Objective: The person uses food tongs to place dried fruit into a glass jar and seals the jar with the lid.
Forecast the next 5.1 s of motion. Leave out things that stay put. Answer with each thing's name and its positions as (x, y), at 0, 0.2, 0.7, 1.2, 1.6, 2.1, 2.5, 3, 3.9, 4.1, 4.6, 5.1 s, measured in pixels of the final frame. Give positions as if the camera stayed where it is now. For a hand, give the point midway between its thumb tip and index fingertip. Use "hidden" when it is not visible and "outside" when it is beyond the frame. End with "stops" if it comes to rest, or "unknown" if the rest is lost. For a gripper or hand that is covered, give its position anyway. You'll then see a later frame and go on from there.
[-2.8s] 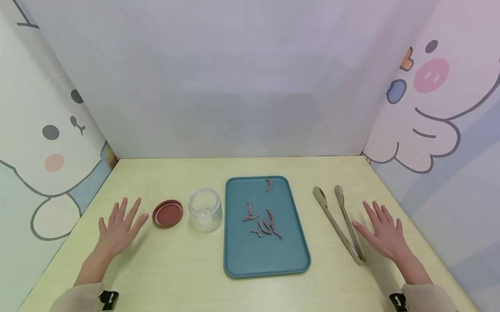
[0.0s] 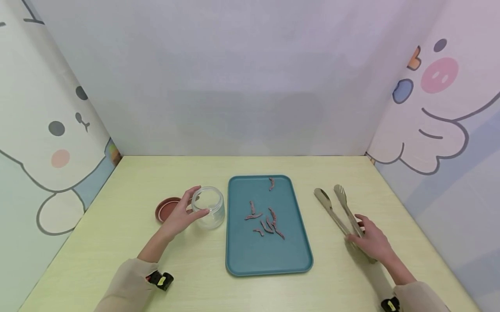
metal food tongs: (343, 219) (344, 216) (342, 205) (312, 197) (297, 197) (289, 196) (287, 195) (286, 195) (293, 196) (297, 195) (301, 191) (295, 189)
reddish dried fruit strip: (272, 184) (272, 184) (272, 184) (272, 184) (272, 184) hidden hidden hidden hidden hidden hidden (260, 171)
right hand: (356, 228) (359, 225) (355, 217) (324, 211) (308, 210) (298, 207) (296, 206) (294, 207) (303, 209) (307, 208) (314, 205) (309, 203)

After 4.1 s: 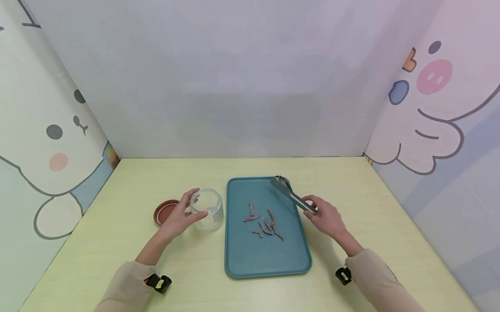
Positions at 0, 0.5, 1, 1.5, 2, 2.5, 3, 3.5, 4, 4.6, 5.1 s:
metal food tongs: (295, 196) (300, 192) (293, 190) (270, 195) (247, 203) (239, 206) (257, 199) (291, 208) (300, 220) (296, 224) (295, 225)
reddish dried fruit strip: hidden hidden (258, 173) (233, 179) (209, 190) (209, 206) (209, 221) stops
right hand: (305, 209) (313, 206) (307, 204) (285, 209) (262, 215) (252, 218) (272, 212) (307, 221) (315, 233) (311, 238) (309, 239)

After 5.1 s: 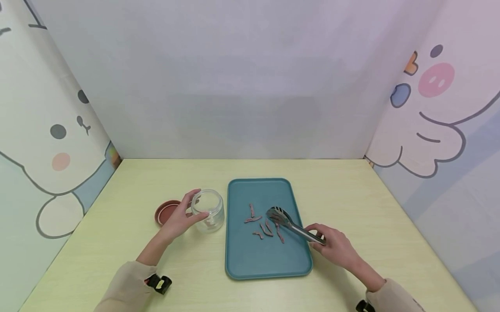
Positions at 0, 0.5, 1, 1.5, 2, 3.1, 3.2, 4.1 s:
metal food tongs: (296, 227) (297, 225) (299, 216) (299, 208) (292, 218) (291, 224) (291, 225) (293, 217)
reddish dried fruit strip: (271, 215) (271, 215) (271, 215) (271, 215) (271, 215) (266, 206) (265, 206) (264, 198)
right hand: (310, 241) (311, 239) (312, 229) (313, 222) (307, 231) (306, 239) (306, 239) (307, 230)

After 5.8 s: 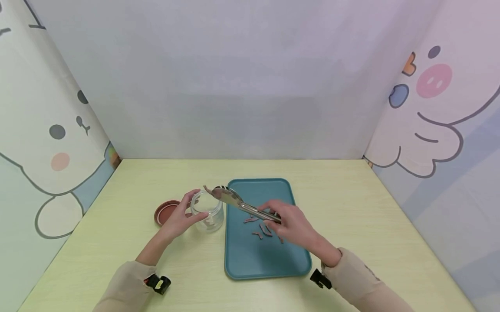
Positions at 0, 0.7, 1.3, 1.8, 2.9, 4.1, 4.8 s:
metal food tongs: (246, 206) (251, 205) (274, 207) (274, 216) (273, 218) (274, 219) (277, 204)
reddish dried fruit strip: (251, 210) (251, 210) (251, 210) (251, 210) (251, 210) (247, 207) (246, 190)
right hand: (261, 220) (265, 219) (288, 220) (288, 228) (286, 230) (290, 231) (291, 217)

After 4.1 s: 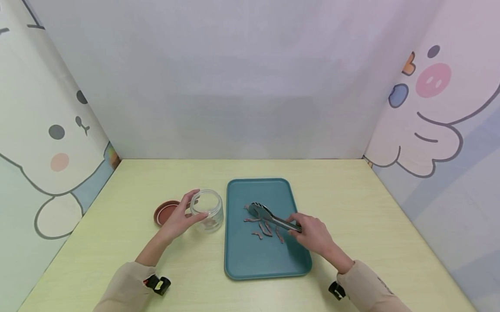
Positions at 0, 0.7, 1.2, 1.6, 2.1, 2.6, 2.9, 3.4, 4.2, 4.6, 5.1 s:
metal food tongs: (274, 219) (277, 204) (270, 198) (258, 199) (243, 204) (246, 201) (259, 196) (280, 201) (287, 212) (285, 215) (282, 214)
reddish dried fruit strip: (247, 207) (246, 190) (236, 183) (221, 186) (205, 192) hidden hidden hidden hidden hidden hidden
right hand: (289, 231) (291, 217) (285, 210) (274, 212) (259, 216) (261, 213) (274, 210) (296, 213) (303, 219) (300, 221) (297, 219)

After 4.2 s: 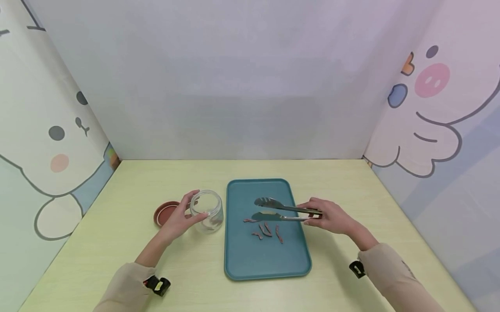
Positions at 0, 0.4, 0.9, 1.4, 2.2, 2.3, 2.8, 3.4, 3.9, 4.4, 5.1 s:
metal food tongs: (287, 212) (284, 215) (282, 215) (280, 215) (280, 217) (281, 216) (283, 206) (275, 193) (257, 193) (242, 195) (252, 195)
reddish dried fruit strip: (249, 221) (249, 221) (249, 221) (248, 220) (248, 217) (248, 215) (249, 202) (237, 188) (217, 191) (203, 196) hidden
right hand: (303, 219) (300, 221) (297, 219) (295, 219) (297, 223) (298, 222) (299, 214) (292, 200) (275, 199) (260, 201) (267, 203)

